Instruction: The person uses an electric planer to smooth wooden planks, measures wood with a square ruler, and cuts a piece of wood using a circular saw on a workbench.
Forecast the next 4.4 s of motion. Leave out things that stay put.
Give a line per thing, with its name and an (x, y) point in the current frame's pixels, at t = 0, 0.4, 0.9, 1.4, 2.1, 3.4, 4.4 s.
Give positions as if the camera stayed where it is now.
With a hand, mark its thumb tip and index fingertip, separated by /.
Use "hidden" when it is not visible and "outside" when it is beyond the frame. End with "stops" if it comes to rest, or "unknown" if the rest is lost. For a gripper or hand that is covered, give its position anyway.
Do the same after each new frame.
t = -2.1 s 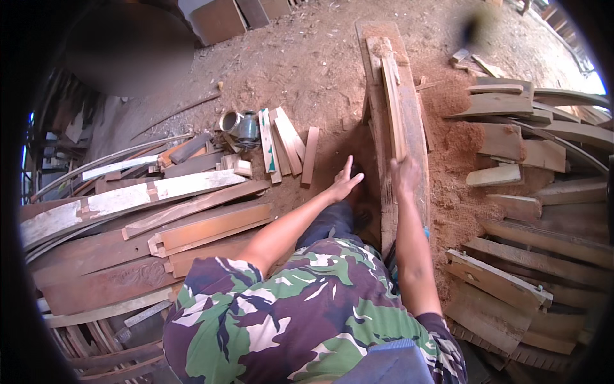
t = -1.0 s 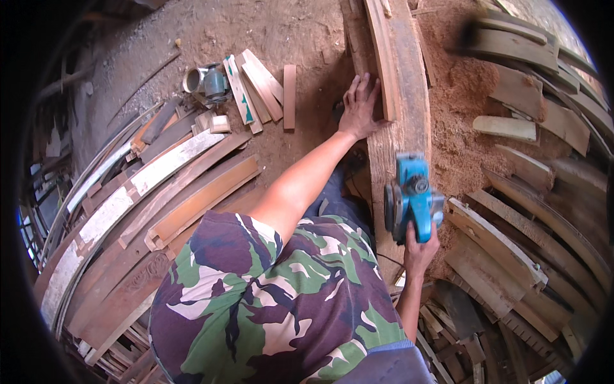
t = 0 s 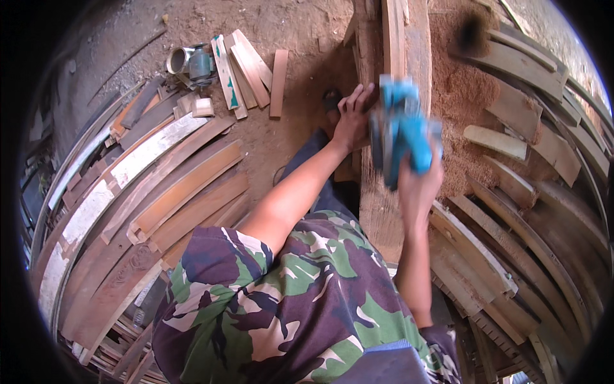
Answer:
blue electric planer: (403, 132) (403, 130) (415, 10) (444, 136) (404, 225) (392, 204) (383, 231)
grooved wooden plank: (393, 43) (396, 44) (404, 82) (400, 57) (402, 17) (229, 89) (244, 97)
left hand: (379, 133)/(383, 98) (378, 134)/(384, 101) (391, 141)/(392, 102) (394, 139)/(390, 96) (361, 15)/(396, 33) (232, 118)/(222, 116) (269, 145)/(264, 136)
right hand: (408, 152)/(426, 130) (407, 161)/(426, 133) outside/(436, 11) (462, 145)/(455, 151) (394, 223)/(402, 222) (387, 213)/(402, 205) (410, 183)/(438, 175)

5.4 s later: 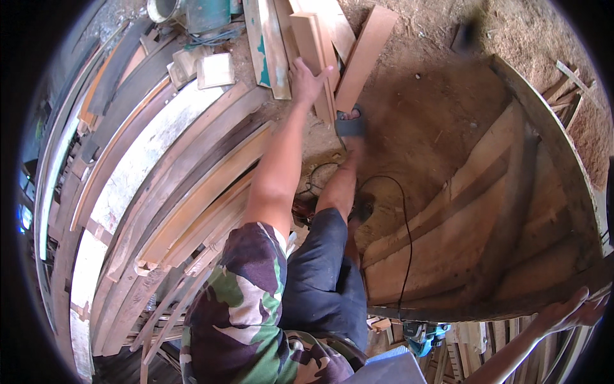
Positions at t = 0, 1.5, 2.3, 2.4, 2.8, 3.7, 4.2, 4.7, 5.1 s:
grooved wooden plank: (313, 62) (437, 21) stops
light wooden plank: hidden (316, 39) (334, 22) (339, 24) (356, 29) (392, 13) (400, 9) stops
pale wooden plank: (335, 24) (335, 24) (335, 24) (343, 23) (375, 21) outside hidden hidden hidden
white plank with green paint: (257, 40) (257, 40) (257, 40) (257, 40) (257, 40) (257, 40) (257, 40) (291, 24) (320, 23)
tan wooden plank: (295, 39) (295, 39) (295, 39) (295, 39) (295, 39) (295, 39) (295, 39) (300, 70) (318, 62)
left hand: (335, 70)/(302, 59) (333, 33)/(297, 10) (350, 23)/(303, 4) (351, 21)/(303, 3) (365, 21)/outside (404, 12)/outside (298, 15)/(258, 7) (318, 40)/(280, 31) (341, 29)/(303, 19)

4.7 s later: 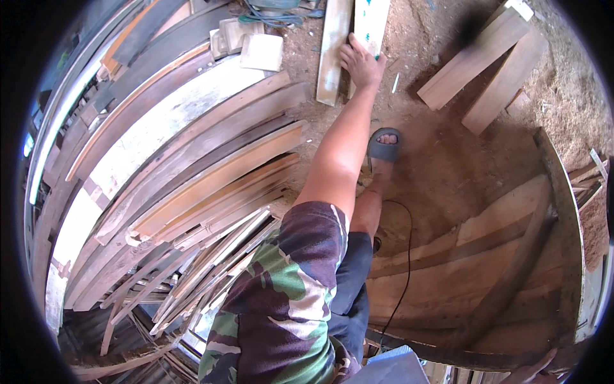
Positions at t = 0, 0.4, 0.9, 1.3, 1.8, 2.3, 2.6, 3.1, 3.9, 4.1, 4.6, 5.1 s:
white plank with green paint: (368, 34) (398, 44) (444, 47) (576, 180) hidden hidden hidden hidden (482, 74) stops
tan wooden plank: (357, 82) (381, 81) hidden hidden hidden hidden hidden hidden hidden hidden hidden hidden
short yellowish wood block: hidden hidden hidden (527, 315) (527, 315) (520, 313) (499, 313) stops
thick light wooden board: hidden hidden hidden hidden hidden (525, 337) (525, 337) (526, 319) outside outside outside (479, 375)
left hand: (382, 56)/(348, 33) (409, 53)/(376, 31) (429, 91)/(409, 62) (533, 251)/(560, 218) (553, 337)/(574, 335) (552, 333)/(569, 333) (552, 331)/(568, 327) (553, 331)/(567, 328) (540, 360)/(554, 343) (501, 382)/(507, 354) (486, 382)/(476, 373) outside

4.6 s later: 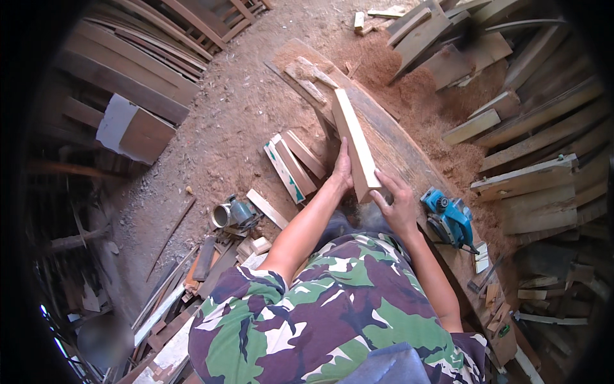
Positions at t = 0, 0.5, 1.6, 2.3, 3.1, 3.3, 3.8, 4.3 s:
thick light wooden board: (356, 144) (345, 143) (364, 171) (342, 146) (365, 169) (363, 162) (375, 170) (377, 172)
wooden marking gauge: (492, 293) (492, 293) (492, 293) (492, 293) (506, 276) (511, 219) (390, 159) (383, 143)
small white box: (481, 257) (481, 257) (482, 244) (483, 251) (477, 259) (477, 259) hidden hidden
left hand: (341, 137)/(361, 143) (330, 129)/(352, 140) (370, 167)/(372, 165) (336, 140)/(362, 147) (361, 170)/(373, 169) (350, 157)/(367, 160) (362, 172)/(373, 168) (366, 180)/(374, 177)
right hand: (368, 197)/(373, 171) (428, 206)/(439, 186) (478, 234)/(481, 228) (475, 257)/(481, 253) (512, 278)/(510, 277) (518, 229)/(517, 224) (384, 163)/(396, 156) (371, 145)/(381, 136)

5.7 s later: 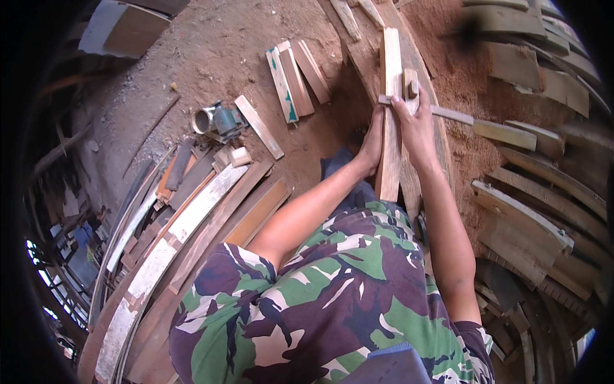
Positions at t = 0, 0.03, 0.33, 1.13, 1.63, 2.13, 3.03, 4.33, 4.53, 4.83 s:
thick light wooden board: (390, 115) (390, 113) (386, 112) (392, 115) (393, 119) (395, 116) hidden (403, 111) stops
wooden marking gauge: (413, 99) (412, 97) (409, 89) (414, 86) (414, 79) (414, 70) (416, 95) (432, 124) (429, 113) (435, 151)
left hand: (376, 106)/(399, 108) (374, 105)/(397, 108) (372, 107)/(397, 122) (377, 117)/(381, 113) (378, 119)/(387, 120) (382, 118)/(385, 113) unknown
right hand: (395, 98)/(412, 85) (393, 98)/(410, 85) (391, 85)/(409, 75) (396, 82)/(412, 77) (398, 79)/(413, 75) (398, 72)/(414, 68) (401, 94)/(418, 88) (415, 122)/(429, 111) (413, 118)/(431, 103) (418, 153)/(433, 137)

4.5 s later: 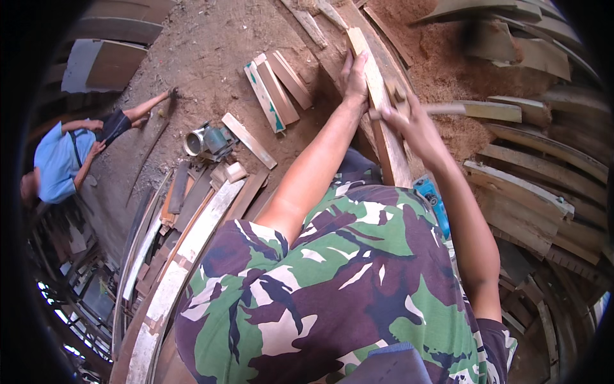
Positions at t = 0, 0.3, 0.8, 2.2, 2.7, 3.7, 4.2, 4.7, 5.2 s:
thick light wooden board: (380, 106) (379, 114) (381, 110) (367, 106) (367, 104) (359, 126) (417, 161) (401, 147) (383, 156)
wooden marking gauge: (400, 106) (411, 140) (422, 158) (386, 68) (382, 47) (485, 156) (451, 267) (437, 261) hidden
left hand: (365, 51)/(365, 46) (365, 52)/(368, 49) (363, 45)/(365, 46) (350, 63)/(360, 58) (354, 63)/(362, 64) (351, 104)/(381, 119) (390, 114)/(363, 97) (390, 119)/(355, 94) (296, 168)/(279, 159)
right hand: (386, 113)/(403, 95) (395, 146)/(409, 128) (404, 171)/(422, 145) (364, 69)/(383, 56) (360, 47)/(375, 46) (483, 152)/(487, 146) (456, 268)/(454, 265) (445, 262)/(442, 257) (443, 203)/(453, 188)

